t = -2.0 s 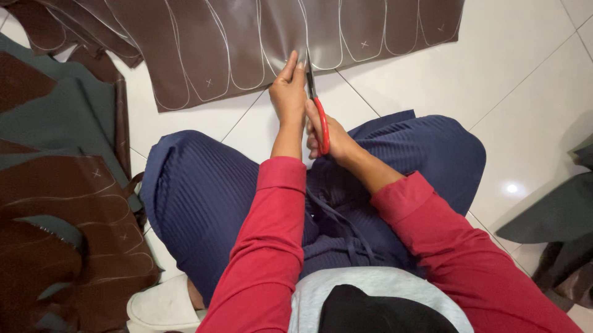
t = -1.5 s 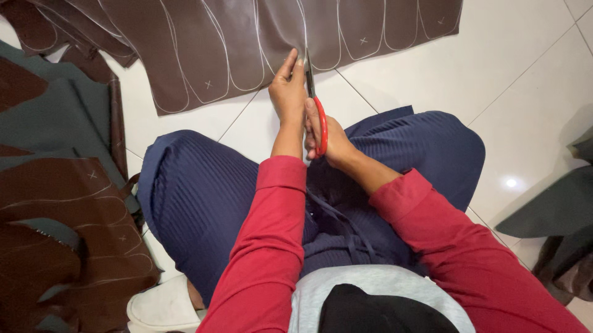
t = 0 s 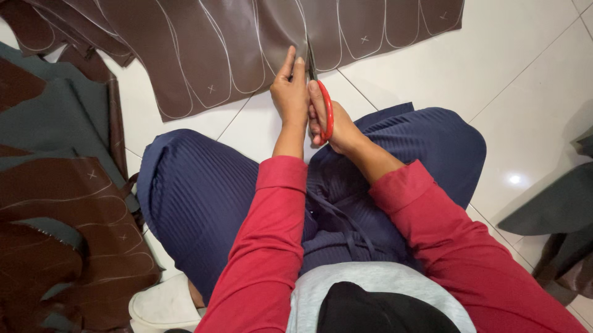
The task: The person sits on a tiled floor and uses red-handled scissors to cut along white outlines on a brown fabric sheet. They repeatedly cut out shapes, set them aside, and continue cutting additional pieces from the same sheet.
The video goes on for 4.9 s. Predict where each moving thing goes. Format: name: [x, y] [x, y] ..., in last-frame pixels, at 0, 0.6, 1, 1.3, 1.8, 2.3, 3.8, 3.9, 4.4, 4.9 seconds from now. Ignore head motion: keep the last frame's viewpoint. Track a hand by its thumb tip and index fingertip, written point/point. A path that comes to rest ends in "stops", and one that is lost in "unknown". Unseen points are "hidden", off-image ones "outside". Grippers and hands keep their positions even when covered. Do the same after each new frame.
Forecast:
red-handled scissors: [318, 88] [317, 71] [318, 70] [319, 69] [320, 61] [317, 45] [311, 26] [311, 26] [301, 14] [299, 10]
brown sheet with white outlines: [296, 39] [295, 38] [295, 37] [295, 36] [289, 34] [287, 29] [279, 27] [279, 27] [276, 21] [273, 21]
left hand: [300, 61]/[292, 48] [302, 62]/[293, 47] [299, 64]/[291, 48] [295, 63]/[287, 48] [291, 59]/[280, 44] [293, 61]/[279, 44] [286, 60]/[275, 43] stops
right hand: [316, 82]/[313, 115] [319, 61]/[310, 101] [320, 62]/[317, 99] [322, 61]/[319, 99] [318, 57]/[320, 94] [319, 35]/[318, 78] [310, 18]/[319, 59] [310, 19]/[320, 61] [299, 10]/[306, 51] [297, 8]/[306, 51]

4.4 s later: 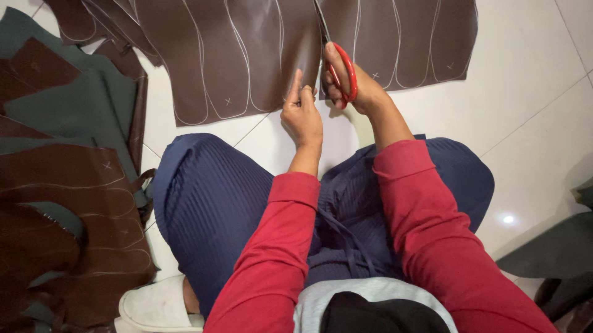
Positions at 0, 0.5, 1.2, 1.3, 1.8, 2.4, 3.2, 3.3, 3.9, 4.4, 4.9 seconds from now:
red-handled scissors: [331, 46] [329, 42] [321, 25] [321, 25] [322, 10] [321, 2] [498, 13] [514, 31] [519, 2] outside [482, 6]
brown sheet with white outlines: [304, 48] [302, 47] [295, 39] [295, 39] [295, 37] [293, 40] [370, 37] [384, 33] [407, 6] outside outside
left hand: [306, 87]/[299, 71] [305, 87]/[299, 71] [304, 90]/[298, 73] [303, 90]/[298, 73] [302, 97]/[298, 79] [299, 102]/[297, 85] [327, 77]/[298, 56] [326, 78]/[288, 54] [351, 43]/[320, 26] outside outside
right hand: [330, 42]/[331, 79] [328, 40]/[330, 79] [318, 20]/[319, 61] [320, 20]/[320, 62] [316, 0]/[317, 46] outside/[320, 44] [456, 22]/[478, 27] [475, 32]/[487, 46] [484, 12]/[480, 28] [477, 6]/[478, 25] [449, 22]/[450, 41]

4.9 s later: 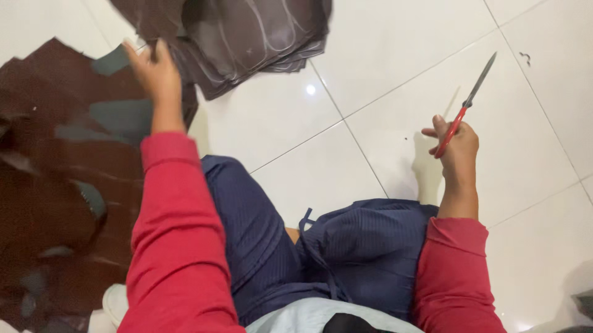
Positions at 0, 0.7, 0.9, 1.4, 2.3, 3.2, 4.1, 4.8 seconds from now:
red-handled scissors: [463, 110] [419, 129] [416, 127] [380, 139] [454, 142] [456, 136] [319, 215] [325, 197]
brown sheet with white outlines: [107, 199] [107, 199] [107, 199] [113, 208] [285, 115] [340, 118] [337, 125] [334, 132]
left hand: [163, 43]/[127, 37] [154, 157]/[114, 154] [152, 166]/[123, 157] [138, 165]/[131, 157] [384, 193]/[388, 166] [334, 162]/[328, 149] [322, 156]/[321, 145] [326, 164]/[323, 154]
right hand: [436, 117]/[437, 132] [402, 145]/[424, 149] [401, 144]/[421, 145] [371, 158]/[389, 156] [417, 144]/[425, 148] [427, 138]/[455, 148] [324, 213]/[305, 232] [326, 198]/[309, 216]

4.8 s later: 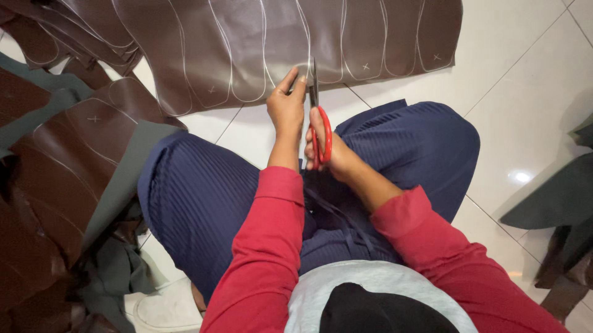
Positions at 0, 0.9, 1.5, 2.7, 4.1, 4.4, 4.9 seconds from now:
red-handled scissors: [317, 113] [317, 112] [320, 104] [324, 90] [326, 63] [329, 62] [318, 40]
brown sheet with white outlines: [296, 43] [299, 52] [300, 54] [298, 53] [291, 48] [291, 48] [289, 43]
left hand: [303, 79]/[295, 69] [305, 83]/[299, 72] [308, 82]/[302, 70] [306, 81]/[300, 67] [296, 79]/[286, 62] stops
right hand: [318, 112]/[307, 140] [317, 110]/[310, 139] [321, 101]/[314, 131] [326, 85]/[317, 118] [328, 55]/[325, 93] [327, 57]/[332, 93] [318, 35]/[321, 74]

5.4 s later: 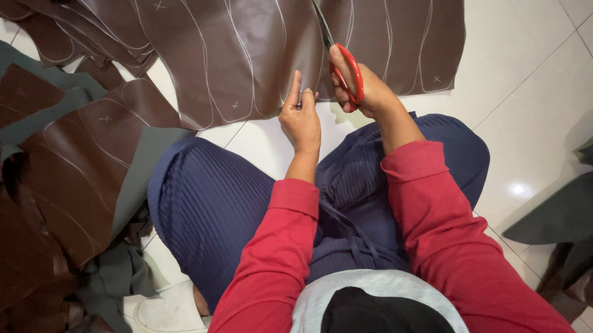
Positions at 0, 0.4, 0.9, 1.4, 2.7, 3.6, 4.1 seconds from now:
red-handled scissors: [335, 50] [333, 50] [327, 33] [327, 32] outside outside outside
brown sheet with white outlines: [304, 51] [305, 51] [303, 37] [302, 35] [292, 12] [389, 1] outside
left hand: [307, 91]/[298, 72] [307, 92]/[299, 73] [308, 92]/[300, 72] [307, 92]/[299, 72] [304, 100]/[300, 79] [329, 82]/[317, 62] [339, 59]/[309, 30]
right hand: [336, 44]/[338, 83] [333, 47]/[336, 84] [326, 28]/[328, 67] [325, 28]/[326, 68] outside/[322, 31] [437, 17]/[472, 10] outside/[469, 6]

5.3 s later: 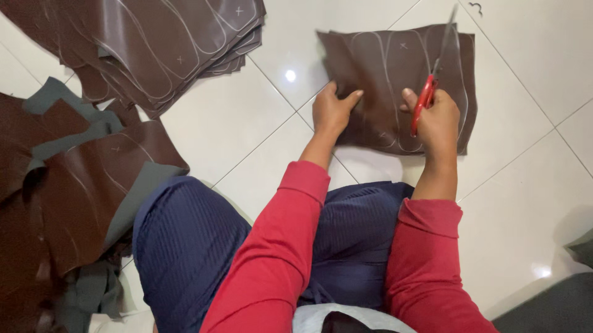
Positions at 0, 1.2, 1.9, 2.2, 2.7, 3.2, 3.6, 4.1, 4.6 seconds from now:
red-handled scissors: [430, 83] [399, 78] [434, 74] [481, 73] [455, 65] [432, 77] [425, 93] [457, 114] [409, 111]
brown sheet with white outlines: [398, 91] [119, 71] stops
brown outlined sheet with folded corner: [102, 190] [106, 186] [279, 113] [317, 103] [311, 100] [305, 108] [359, 175] stops
long brown sheet with white outlines: hidden outside outside outside outside outside [271, 112] [270, 115] [262, 114]
left hand: [360, 92]/[345, 88] [192, 143]/[176, 139] [402, 81]/[385, 69] [195, 105]/[181, 99] [91, 163]/[64, 175] [2, 133]/[15, 141] [349, 128]/[338, 88] [202, 119]/[157, 121] [181, 123]/[129, 130]
right hand: [406, 92]/[420, 105] [379, 96]/[394, 100] [403, 93]/[413, 96] [449, 92]/[485, 89] [432, 84]/[452, 85] [406, 88]/[425, 95] [419, 110]/[428, 110] [426, 125]/[471, 125] [408, 125]/[422, 118]

